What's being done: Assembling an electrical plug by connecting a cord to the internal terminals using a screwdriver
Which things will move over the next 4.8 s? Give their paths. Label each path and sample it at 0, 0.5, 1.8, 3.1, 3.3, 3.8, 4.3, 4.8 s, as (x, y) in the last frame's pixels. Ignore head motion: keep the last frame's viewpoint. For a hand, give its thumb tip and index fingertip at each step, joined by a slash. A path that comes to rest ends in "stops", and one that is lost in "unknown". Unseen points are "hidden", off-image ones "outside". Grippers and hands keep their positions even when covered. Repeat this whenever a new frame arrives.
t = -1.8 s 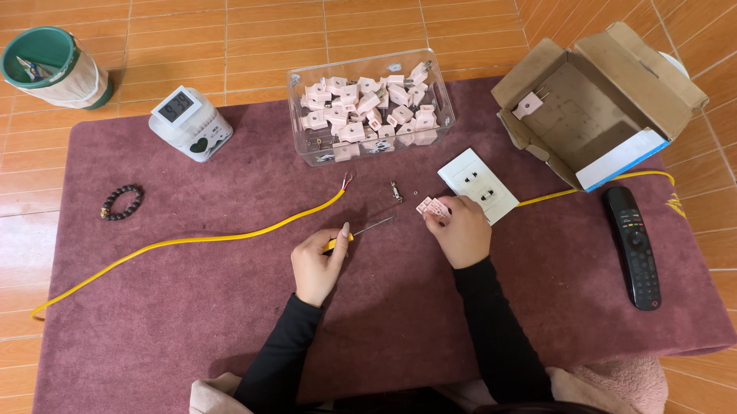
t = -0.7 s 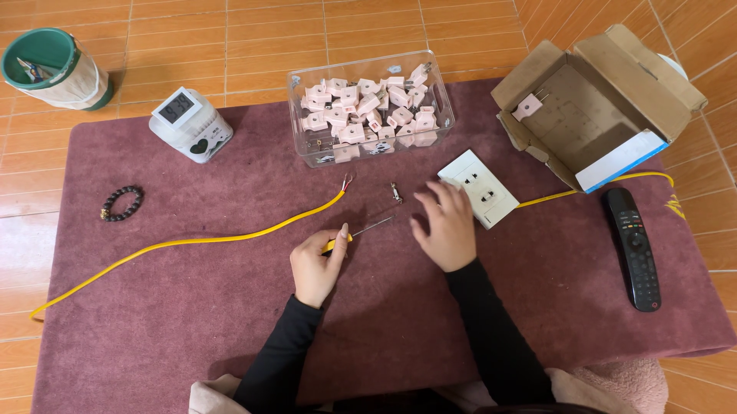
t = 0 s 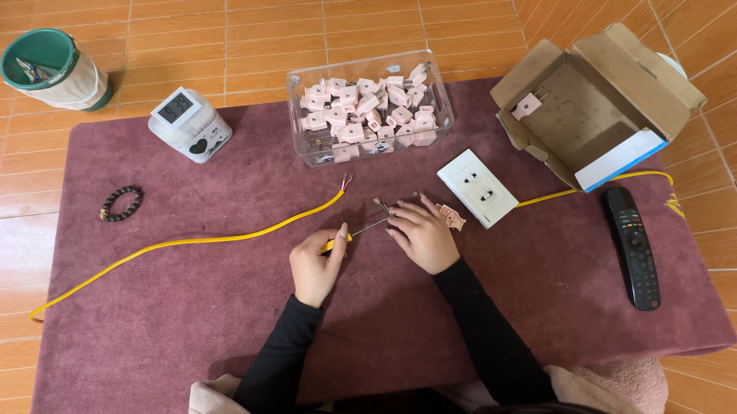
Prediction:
left hand: (344, 230)/(347, 239) (344, 230)/(347, 238) (344, 232)/(348, 239) (352, 241)/(356, 233) stops
right hand: (388, 230)/(390, 220) (398, 228)/(393, 217) (409, 210)/(411, 205) (411, 212)/(410, 208) (411, 213)/(410, 208) (407, 220)/(406, 215) stops

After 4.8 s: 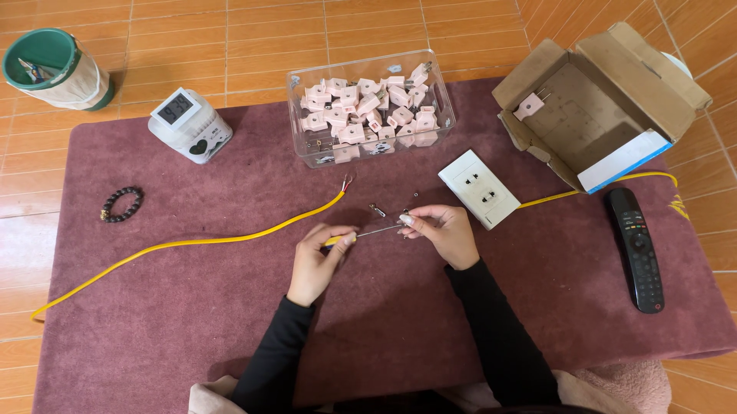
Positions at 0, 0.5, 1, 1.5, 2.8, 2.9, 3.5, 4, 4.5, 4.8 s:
yellow-handled screwdriver: (354, 236) (340, 232) (343, 234) (340, 222) (351, 249) (351, 249) (348, 248) (343, 246) (344, 234) (350, 238)
metal plug pin: (404, 219) (392, 228) hidden hidden hidden hidden hidden hidden (393, 232) (393, 232)
metal plug pin: (378, 210) (378, 210) (378, 210) (371, 210) (370, 239) (370, 239) (373, 245) (372, 244) (408, 213) (403, 215)
left hand: (350, 238)/(353, 229) (317, 220)/(335, 232) (324, 222)/(340, 233) (325, 223)/(340, 217) (364, 249)/(368, 238) (364, 248)/(368, 238) (362, 249)/(370, 251) (364, 248)/(368, 258) (348, 239)/(354, 229) (354, 246)/(349, 236)
right hand: (409, 220)/(407, 215) (392, 236)/(391, 222) (379, 250)/(378, 220) (382, 249)/(373, 219) (382, 243)/(378, 235) (382, 242)/(379, 232) (380, 249)/(377, 243) (376, 247)/(372, 239) (414, 210)/(409, 207) (411, 214)/(405, 208)

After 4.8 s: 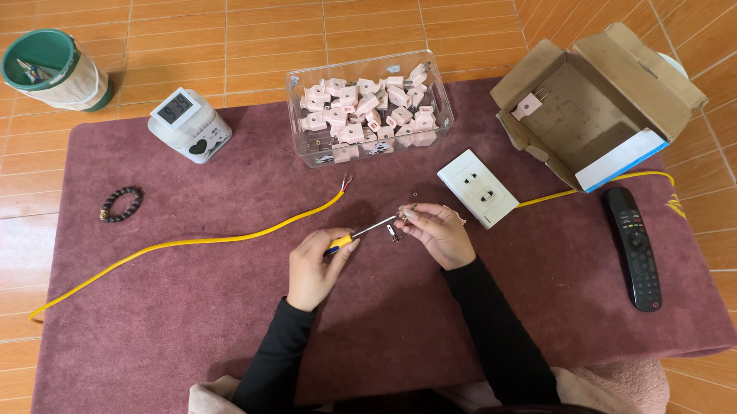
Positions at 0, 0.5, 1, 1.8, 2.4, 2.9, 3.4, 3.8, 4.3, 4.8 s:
metal plug pin: (403, 214) (402, 215) (399, 216) (398, 219) (398, 219) (399, 218) (411, 205) stops
yellow cord with stripped end: (190, 240) (190, 240) (190, 240) (190, 240) (190, 240) (190, 240) (190, 240) (190, 241) (213, 257) (229, 270)
left hand: (354, 245)/(349, 235) (355, 242)/(356, 233) (352, 242)/(355, 231) (347, 238)/(353, 230) (348, 238)/(353, 239) (353, 242)/(355, 229) (342, 233)/(335, 227) (316, 223)/(315, 214) (334, 231)/(335, 227) (366, 248)/(364, 243)
right hand: (411, 214)/(405, 207) (406, 216)/(402, 207) (405, 219)/(404, 210) (404, 223)/(402, 215) (404, 223)/(402, 214) (405, 222)/(403, 213) (415, 211)/(414, 202) stops

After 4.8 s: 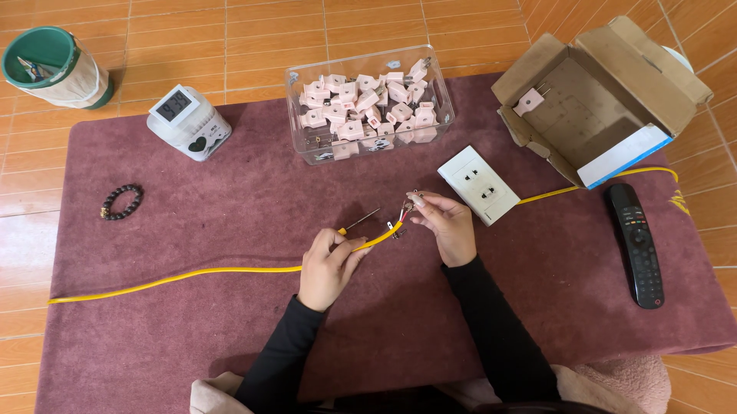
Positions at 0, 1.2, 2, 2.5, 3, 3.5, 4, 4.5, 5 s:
yellow-handled screwdriver: (344, 230) (344, 230) (334, 221) (336, 238) (336, 245) stops
metal plug pin: (411, 201) (402, 213) (397, 218) (395, 218) (392, 222) stops
left hand: (365, 247)/(363, 242) (361, 250)/(357, 245) (320, 227)/(327, 212) (335, 239)/(338, 234) (333, 241)/(338, 248) (332, 240)/(337, 245) (333, 242)/(337, 245) (333, 245)/(340, 238) (325, 236)/(340, 229)
right hand: (415, 201)/(415, 198) (410, 213)/(407, 209) (402, 221)/(400, 217) (401, 222)/(400, 218) (399, 227)/(397, 219) stops

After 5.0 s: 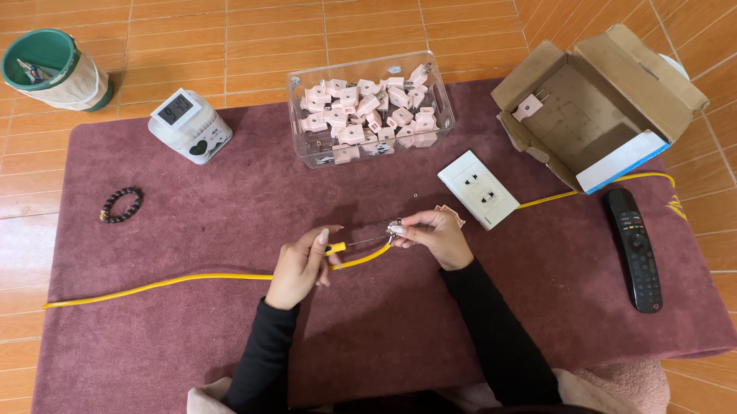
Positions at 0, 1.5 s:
yellow-handled screwdriver: (342, 246) (356, 256)
left hand: (326, 236)/(341, 229) (355, 258)/(361, 246)

